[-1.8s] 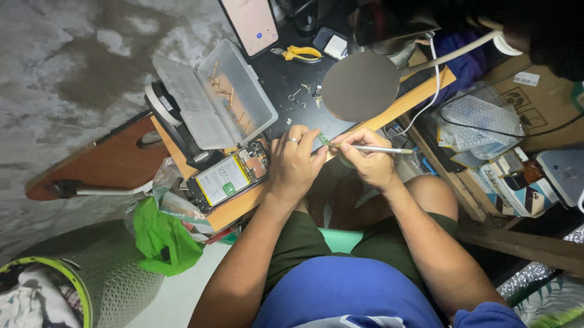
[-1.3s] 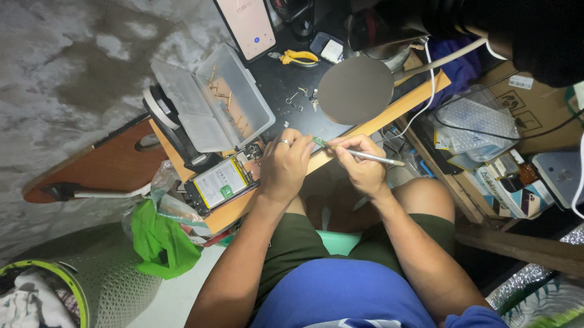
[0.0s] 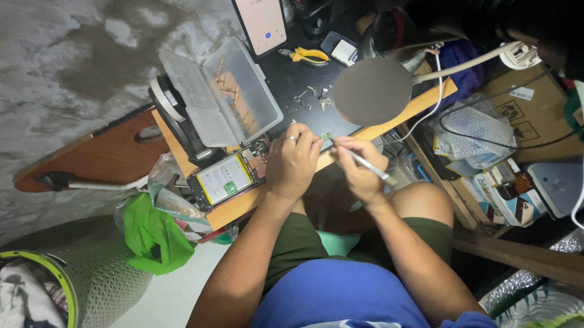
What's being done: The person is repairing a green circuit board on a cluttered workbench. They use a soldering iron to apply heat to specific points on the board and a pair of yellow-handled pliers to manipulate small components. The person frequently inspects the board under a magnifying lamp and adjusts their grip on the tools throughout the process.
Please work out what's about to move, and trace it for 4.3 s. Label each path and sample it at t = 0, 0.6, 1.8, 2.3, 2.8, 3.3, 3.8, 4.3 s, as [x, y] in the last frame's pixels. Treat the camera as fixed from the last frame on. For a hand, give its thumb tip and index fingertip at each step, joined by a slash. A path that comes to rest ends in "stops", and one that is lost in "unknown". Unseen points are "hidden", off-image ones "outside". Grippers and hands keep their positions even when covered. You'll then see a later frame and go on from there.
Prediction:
slim silver pen-shaped tool: [362, 161] [358, 166] [349, 176] [345, 180] [362, 161] hidden hidden hidden
right hand: [340, 149]/[342, 143] [337, 150]/[339, 144] [333, 154]/[334, 145] [331, 154]/[334, 146] [341, 148]/[344, 140] outside outside outside

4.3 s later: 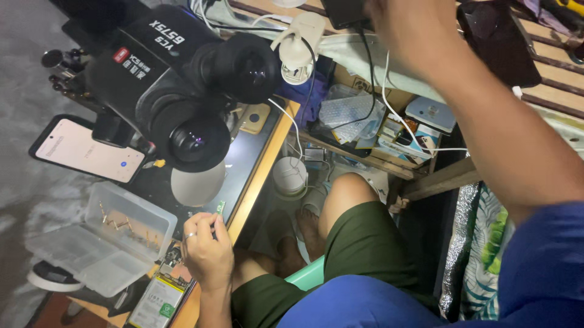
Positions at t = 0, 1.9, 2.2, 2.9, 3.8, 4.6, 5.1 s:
yellow and black handled pliers: hidden hidden hidden [259, 205] [257, 205] [250, 204] [248, 198]

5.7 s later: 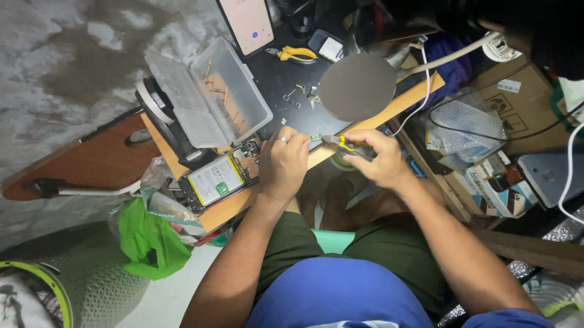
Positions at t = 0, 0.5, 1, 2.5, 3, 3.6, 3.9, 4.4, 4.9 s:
yellow-handled cutting pliers: [291, 54] [291, 54] [291, 54] [291, 54] [291, 54] [295, 57] [296, 68] [360, 154] [341, 149]
right hand: [347, 158]/[349, 136] [354, 158]/[361, 146] [349, 164]/[356, 150] unknown

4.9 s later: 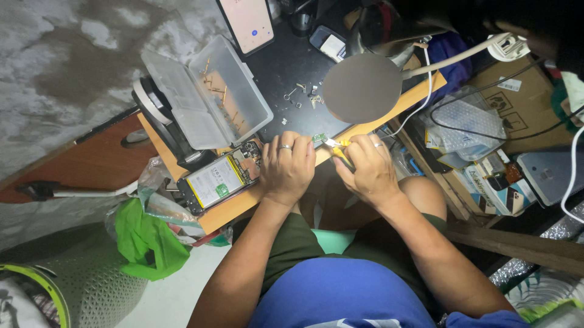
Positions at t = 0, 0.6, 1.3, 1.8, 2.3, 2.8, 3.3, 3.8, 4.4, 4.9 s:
yellow-handled cutting pliers: [339, 151] [344, 150] [339, 153] [336, 152] [344, 151] [343, 145] [344, 140] [344, 138] [347, 145] [339, 155]
right hand: [337, 161]/[348, 156] [344, 158]/[347, 141] [332, 159]/[343, 145] [327, 156]/[345, 156] [334, 153]/[355, 152] [340, 156]/[351, 148] [343, 153]/[355, 144] [340, 152]/[360, 144] [338, 149]/[362, 156] [343, 144]/[345, 162]

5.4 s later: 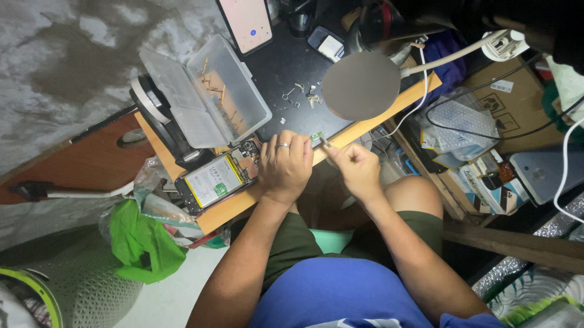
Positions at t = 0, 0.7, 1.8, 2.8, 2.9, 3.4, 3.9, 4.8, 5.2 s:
yellow-handled cutting pliers: [330, 149] [337, 147] [331, 142] [332, 185] [330, 184] [331, 171] [331, 173] [344, 154] [336, 145]
right hand: [333, 150]/[343, 162] [331, 156]/[345, 158] [328, 141]/[334, 146] [322, 188]/[343, 192] [321, 189]/[340, 193] [322, 175]/[342, 182] [322, 176]/[341, 183] [339, 163]/[353, 160] [332, 155]/[341, 152]

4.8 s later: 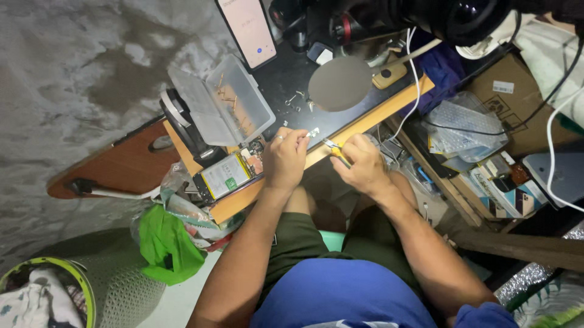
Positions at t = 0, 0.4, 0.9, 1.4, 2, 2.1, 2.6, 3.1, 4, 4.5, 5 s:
yellow-handled cutting pliers: [338, 151] [329, 143] [332, 138] [330, 133] [329, 134] [328, 133] [330, 137] [333, 138] [331, 138] [330, 140] [328, 142]
right hand: [334, 160]/[346, 157] [326, 152]/[334, 149] [334, 146]/[340, 141] [334, 139]/[339, 136] [335, 142]/[339, 138] [334, 142]/[339, 138] [331, 148]/[338, 140] [335, 151]/[339, 143] [331, 150]/[340, 139] [330, 151]/[332, 134] [328, 152]/[332, 139]

